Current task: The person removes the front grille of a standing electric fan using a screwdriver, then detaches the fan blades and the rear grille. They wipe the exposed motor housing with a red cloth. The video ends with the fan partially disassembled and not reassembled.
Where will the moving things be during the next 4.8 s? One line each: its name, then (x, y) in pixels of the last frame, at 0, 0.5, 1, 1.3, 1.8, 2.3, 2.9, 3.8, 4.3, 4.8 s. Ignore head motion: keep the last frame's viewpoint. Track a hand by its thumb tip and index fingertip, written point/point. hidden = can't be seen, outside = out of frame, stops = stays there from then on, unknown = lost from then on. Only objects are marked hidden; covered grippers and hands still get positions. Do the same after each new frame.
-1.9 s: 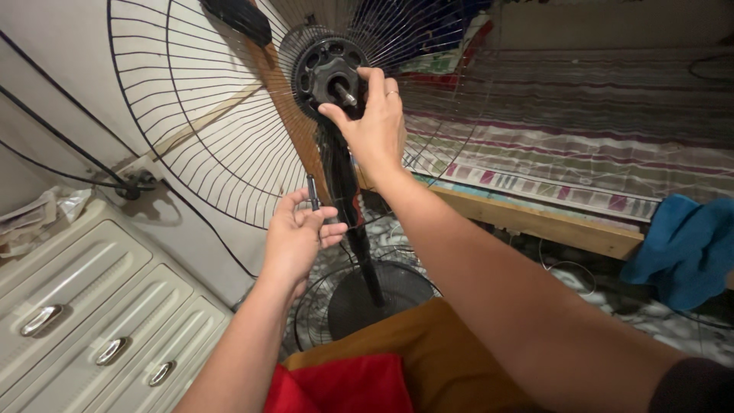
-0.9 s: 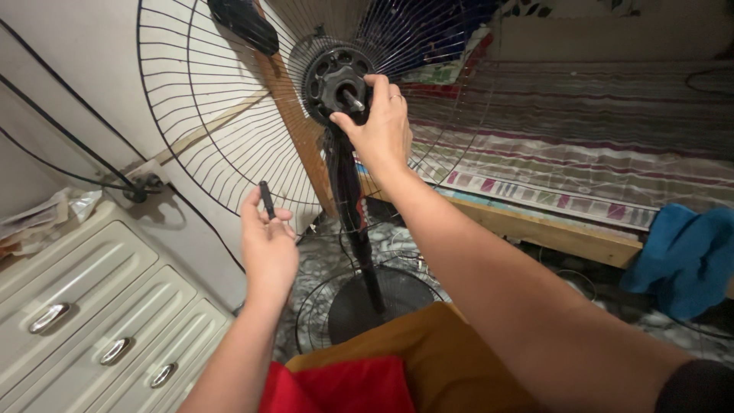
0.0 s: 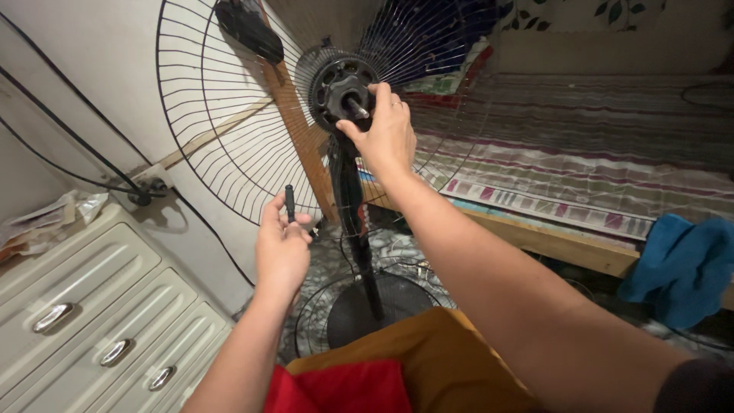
black screwdriver: (290, 205) (290, 209) (284, 214) (295, 175) (318, 105) (319, 112) (314, 114) (314, 110) (313, 110) (312, 119)
rear wire fan grille: (335, 92) (332, 92) (334, 94) (331, 92) (325, 100) (323, 110) (325, 116) (328, 114) (329, 112) (331, 102)
left hand: (296, 227)/(289, 194) (295, 231)/(286, 196) (293, 233)/(280, 200) (313, 177)/(305, 164) (326, 111)/(324, 97) (327, 118)/(325, 106) (328, 114)/(324, 106) (333, 119)/(326, 108) (333, 121)/(327, 110) (335, 133)/(323, 119)

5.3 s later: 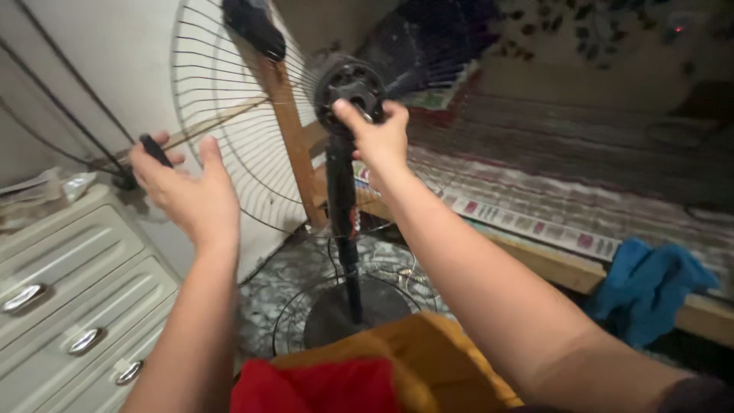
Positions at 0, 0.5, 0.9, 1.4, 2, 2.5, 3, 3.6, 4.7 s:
black screwdriver: (157, 153) (223, 156) (222, 154) (219, 151) (221, 149) (223, 151) (221, 153) (220, 159) (198, 146)
rear wire fan grille: (342, 98) (345, 92) (344, 91) (340, 89) (341, 81) (345, 88) (345, 89) (341, 94) (326, 90)
black plastic grille lock nut: (357, 103) (362, 99) (359, 94) (353, 91) (358, 88) (361, 102) (363, 102) (354, 105) (347, 97)
left hand: (208, 149)/(164, 142) (235, 164)/(230, 155) (235, 165)/(230, 157) (232, 163)/(227, 156) (233, 160)/(226, 153) (234, 163)/(227, 155) (234, 164)/(229, 156) (231, 167)/(226, 157) (201, 106)/(230, 148)
right hand: (340, 106)/(383, 103) (346, 78)/(384, 93) (342, 92)/(370, 94) (354, 119)/(340, 91) (340, 92)/(367, 77) (356, 76)/(366, 98) (378, 72)/(360, 102) (360, 74)/(360, 102) (335, 107)/(356, 83)

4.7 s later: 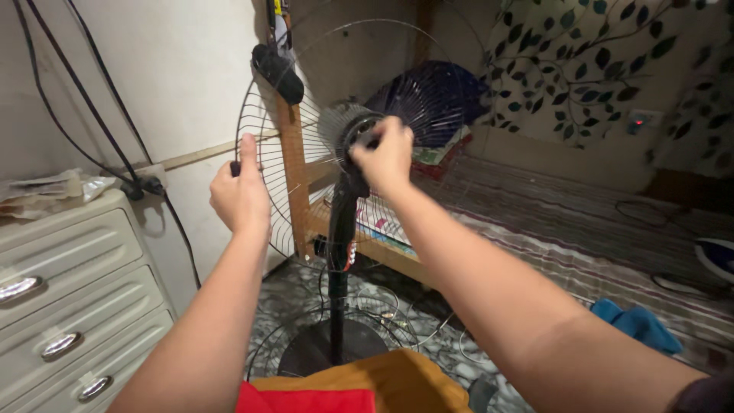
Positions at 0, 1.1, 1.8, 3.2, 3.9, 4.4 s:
black screwdriver: (235, 169) (228, 170) (249, 233) hidden hidden hidden
rear wire fan grille: (361, 135) (375, 139) (417, 209) outside outside outside
black plastic grille lock nut: (370, 142) (386, 167) (413, 217) outside outside hidden
red cloth: (305, 400) (305, 400) (305, 400) (305, 400) (305, 400) (279, 383)
left hand: (248, 134)/(261, 174) (240, 132)/(258, 172) (265, 200)/(273, 225) outside outside (409, 337)/(405, 344)
right hand: (359, 149)/(380, 131) (382, 186)/(386, 153) (400, 230)/(425, 201) outside outside (413, 382)/(413, 392)

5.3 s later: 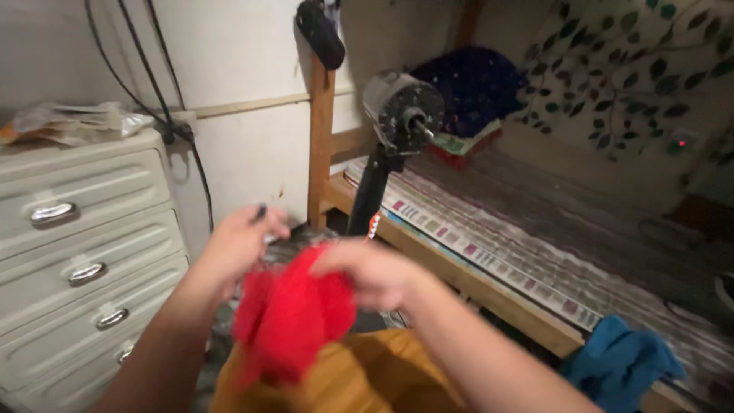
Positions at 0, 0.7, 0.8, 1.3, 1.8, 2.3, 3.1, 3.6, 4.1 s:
black screwdriver: (259, 215) (372, 110) (372, 116) (366, 123) (368, 127) (371, 123) (375, 118) (368, 115) (378, 116)
red cloth: (294, 310) (419, 107) (418, 103) (448, 93) (439, 101) (431, 105) (456, 135) (547, 98) (439, 185)
left hand: (274, 218)/(286, 224) (383, 102)/(385, 107) (390, 93)/(381, 94) (383, 111)/(380, 112) (387, 113)/(379, 104) (385, 119)/(385, 119) (387, 120)/(380, 108) (386, 120)/(372, 113) (390, 119)/(378, 103)
right hand: (310, 269)/(298, 267) (404, 71)/(402, 77) (412, 81)/(407, 92) (425, 67)/(422, 83) (421, 72)/(409, 70) (391, 100)/(392, 74) (443, 138)/(445, 132) (570, 76)/(552, 79) (411, 195)/(405, 172)

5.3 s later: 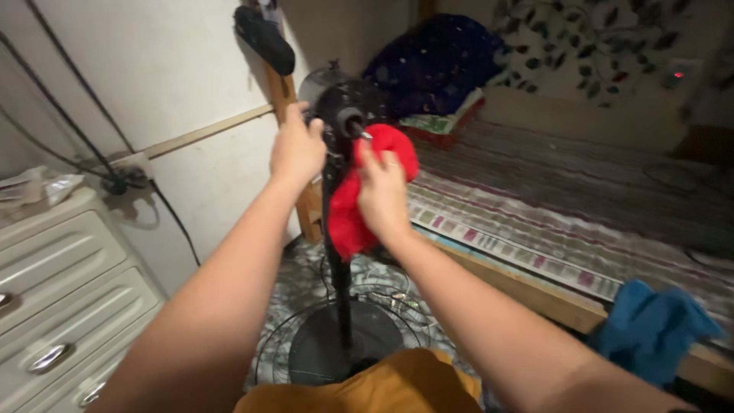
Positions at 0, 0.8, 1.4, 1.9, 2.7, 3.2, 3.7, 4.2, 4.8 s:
black screwdriver: (307, 116) (315, 118) (310, 117) (323, 122) (262, 238) (294, 252) (325, 244) (412, 78) (396, 92)
red cloth: (365, 189) (341, 202) (380, 200) (339, 220) (327, 257) (348, 281) (328, 310) (286, 102) (316, 124)
left hand: (322, 119)/(308, 103) (326, 122)/(314, 110) (321, 121)/(312, 111) (330, 124)/(320, 117) (252, 207)/(270, 221) (310, 212)/(317, 239) (314, 209)/(331, 236) (344, 105)/(351, 98) (358, 112)/(375, 103)
right hand: (369, 173)/(370, 145) (344, 186)/(337, 156) (370, 185)/(374, 171) (338, 192)/(342, 175) (329, 210)/(313, 204) (346, 218)/(332, 209) (318, 247)/(316, 219) (400, 96)/(393, 90) (386, 107)/(387, 95)

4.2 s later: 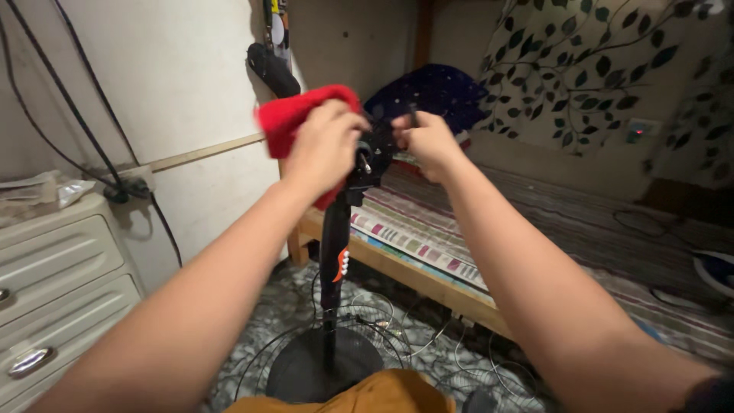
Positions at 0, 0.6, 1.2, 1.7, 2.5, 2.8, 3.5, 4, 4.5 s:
black screwdriver: (413, 117) (397, 128) (393, 132) (393, 132) (399, 133) stops
red cloth: (304, 128) (326, 149) (289, 203) (319, 177) (337, 196) (338, 211) (341, 202) (334, 198) (322, 172)
left hand: (354, 135)/(361, 130) (364, 142)/(379, 135) (305, 168)/(319, 161) (347, 132)/(341, 117) (324, 151)/(330, 139) (331, 160)/(334, 147) (321, 153)/(321, 144) (318, 148)/(308, 145) (319, 114)/(310, 111)
right hand: (401, 131)/(395, 125) (388, 139)/(390, 129) (378, 148)/(392, 133) (375, 152)/(388, 133) (380, 159)/(391, 144) stops

